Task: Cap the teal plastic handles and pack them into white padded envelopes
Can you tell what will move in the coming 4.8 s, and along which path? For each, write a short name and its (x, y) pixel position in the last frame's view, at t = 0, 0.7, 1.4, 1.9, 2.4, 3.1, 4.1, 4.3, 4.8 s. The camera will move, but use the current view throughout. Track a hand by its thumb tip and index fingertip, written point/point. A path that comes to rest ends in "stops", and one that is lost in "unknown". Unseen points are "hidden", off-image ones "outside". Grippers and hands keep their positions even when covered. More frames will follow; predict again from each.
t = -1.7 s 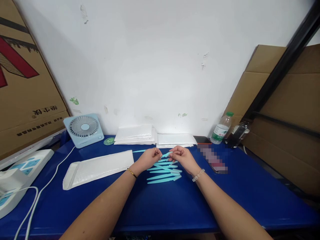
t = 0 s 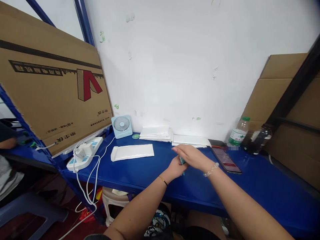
white padded envelope: (133, 152) (133, 152) (157, 176) (147, 167) (149, 164) (178, 157) (172, 157) (171, 156) (177, 155)
bunch of teal handles: (182, 162) (212, 169) (216, 172) (217, 175) (212, 170) (212, 133) (186, 142) hidden hidden
left hand: (191, 162)/(189, 162) (146, 160)/(141, 148) (170, 173)/(158, 154) (168, 175)/(158, 150) (158, 165)/(156, 149) (180, 163)/(180, 146) (178, 162)/(173, 142) (174, 162)/(171, 141) (174, 157)/(177, 147)
right hand: (177, 147)/(172, 145) (202, 162)/(202, 162) (208, 161)/(205, 160) (213, 164)/(209, 171) (208, 157)/(206, 164) (207, 123)/(206, 131) (182, 124)/(175, 124) (181, 139)/(174, 136) (177, 132)/(180, 132)

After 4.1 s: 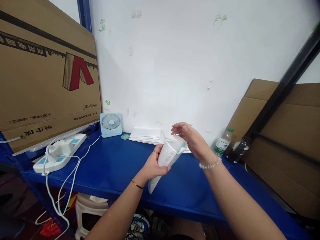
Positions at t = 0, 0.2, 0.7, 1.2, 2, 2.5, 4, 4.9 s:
white padded envelope: (165, 162) (164, 161) (171, 161) (155, 142) (150, 130) stops
white padded envelope: (188, 149) (188, 149) (188, 149) (188, 149) (178, 145) (161, 153) (150, 133) (113, 162)
left hand: (171, 168)/(167, 146) (167, 167)/(165, 145) (168, 162)/(171, 152) (141, 135)/(140, 130) (149, 146)/(147, 143) (159, 142)/(148, 139) (151, 120)/(142, 107) (151, 157)/(146, 151)
right hand: (181, 129)/(173, 128) (180, 144)/(172, 140) (175, 136)/(177, 137) (167, 128)/(170, 134) (183, 147)/(181, 145) (169, 165)/(165, 154) unknown

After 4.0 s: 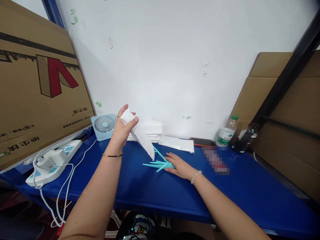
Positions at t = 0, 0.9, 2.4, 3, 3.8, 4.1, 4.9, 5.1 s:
white padded envelope: (138, 134) (108, 167) stops
left hand: (138, 119)/(128, 106) (148, 157)/(144, 151) (161, 152)/(161, 150) (163, 152)/(162, 155) (161, 154)/(159, 155) (154, 155)/(155, 150) (160, 153)/(160, 156) (159, 150)/(160, 149)

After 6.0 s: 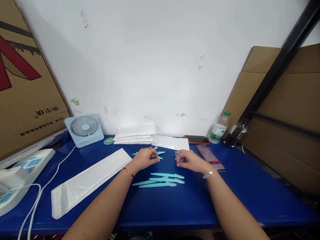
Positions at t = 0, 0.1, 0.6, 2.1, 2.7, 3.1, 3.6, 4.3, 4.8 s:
teal plastic handle: (158, 185) (158, 185) (158, 185) (158, 185) (160, 171) (159, 157) (159, 156) (160, 156) (161, 164)
clear plastic cap: hidden hidden hidden hidden hidden (176, 154) (175, 152) (174, 152) (170, 161)
left hand: (159, 160)/(157, 159) (164, 170)/(160, 166) (155, 154)/(153, 155) (160, 161)/(158, 161) (163, 172)/(162, 173) (161, 158)/(160, 161) (161, 155)/(161, 158) (161, 157)/(160, 156) (166, 166)/(163, 165)
right hand: (179, 166)/(180, 165) (179, 176)/(180, 172) (181, 157)/(182, 157) (174, 159)/(174, 162) (175, 164)/(173, 165) (178, 155)/(177, 157) (177, 150)/(176, 151) (176, 150)/(175, 153) (171, 160)/(172, 163)

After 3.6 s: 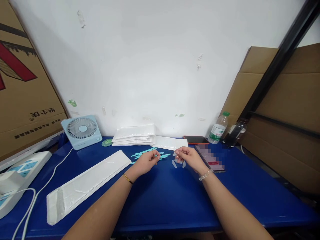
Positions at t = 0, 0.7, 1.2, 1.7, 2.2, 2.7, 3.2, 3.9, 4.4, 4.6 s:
teal plastic handle: (158, 157) (159, 157) (160, 166) (166, 181) stops
teal plastic handle: hidden hidden hidden hidden (159, 159) (159, 159) (163, 171) stops
clear plastic cap: (174, 154) (173, 154) (169, 162) (176, 173) stops
clear plastic cap: hidden hidden hidden (173, 163) (173, 157) (172, 158) (176, 170) stops
left hand: (160, 157)/(160, 160) (160, 159)/(159, 158) (165, 168)/(163, 167) (153, 161)/(152, 162) (155, 160)/(154, 162) (155, 160)/(154, 162) (160, 170)/(157, 168) (155, 158)/(156, 160) (158, 158)/(158, 160) (159, 159)/(159, 161)
right hand: (177, 152)/(175, 153) (175, 152)/(175, 154) (170, 162)/(171, 165) (174, 164)/(175, 164) (174, 158)/(176, 160) (175, 159)/(175, 160) (178, 166)/(176, 166) (179, 155)/(178, 156) (177, 151)/(177, 153) (175, 155)/(174, 157)

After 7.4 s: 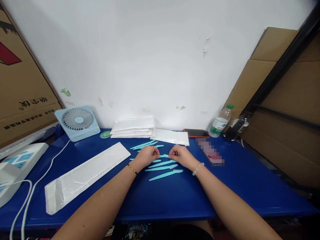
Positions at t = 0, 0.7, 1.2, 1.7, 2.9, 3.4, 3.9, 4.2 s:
teal plastic handle: hidden (143, 168) (153, 157) (155, 157) (159, 160) stops
teal plastic handle: hidden hidden hidden hidden hidden (149, 150) (155, 150) (156, 151)
clear plastic cap: hidden (176, 151) (169, 150) (166, 153) (171, 160) stops
clear plastic cap: hidden hidden hidden hidden hidden (181, 150) (172, 145) (170, 149)
left hand: (160, 156)/(159, 157) (148, 167)/(146, 163) (146, 160)/(147, 162) (148, 159)/(149, 161) (154, 161)/(155, 161) (147, 147)/(146, 150) (155, 149)/(153, 152) (156, 150)/(155, 153)
right hand: (169, 157)/(170, 157) (179, 152)/(179, 153) (174, 150)/(172, 151) (170, 153)/(168, 153) (175, 154)/(174, 156) (181, 151)/(182, 152) (176, 146)/(174, 145) (173, 149)/(171, 148)

